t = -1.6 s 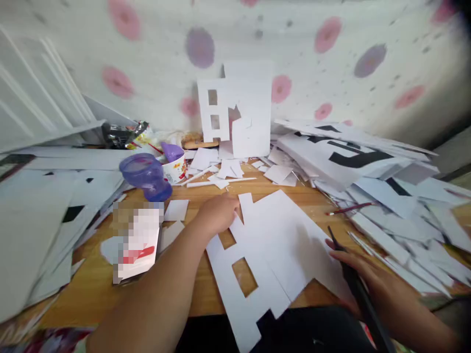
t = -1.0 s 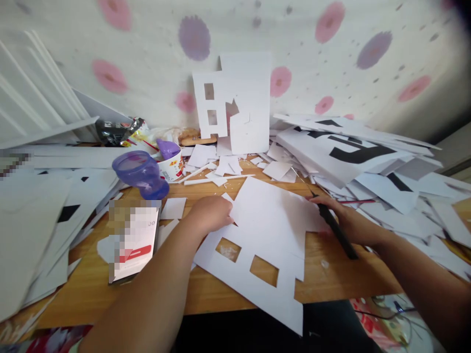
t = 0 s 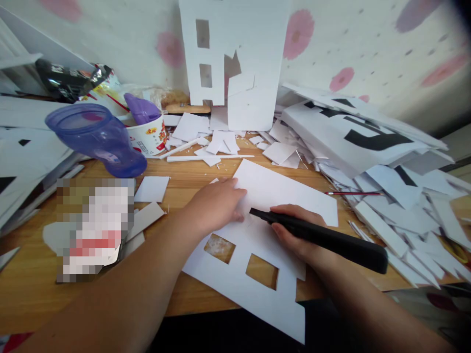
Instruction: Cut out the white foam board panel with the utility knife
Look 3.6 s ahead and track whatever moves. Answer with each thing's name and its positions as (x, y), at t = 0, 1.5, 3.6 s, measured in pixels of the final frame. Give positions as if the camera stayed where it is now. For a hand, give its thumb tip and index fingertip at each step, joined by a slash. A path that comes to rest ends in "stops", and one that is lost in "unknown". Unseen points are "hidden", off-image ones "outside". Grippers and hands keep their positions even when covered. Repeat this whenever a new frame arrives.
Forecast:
black utility knife: (321, 236) (350, 274) (316, 198)
left hand: (240, 216)/(243, 199) (239, 224)/(246, 193) (194, 302)/(201, 290)
right hand: (274, 224)/(271, 213) (296, 251)/(290, 238) (310, 193)/(305, 176)

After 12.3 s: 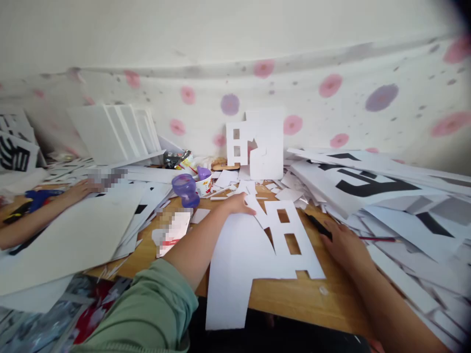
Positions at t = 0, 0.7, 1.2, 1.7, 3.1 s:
white foam board panel with window cutouts: (258, 247) (265, 258) (263, 253) (263, 251) (259, 251)
black utility knife: (319, 227) (321, 244) (300, 238) (296, 235) (286, 250)
left hand: (253, 203)/(250, 199) (264, 230)/(269, 223) (261, 220)/(266, 221) (259, 217)/(266, 219) (258, 217)/(264, 218)
right hand: (322, 232)/(322, 222) (313, 247)/(314, 226) (310, 248)/(304, 235) (311, 245)/(302, 232) (303, 266)/(290, 244)

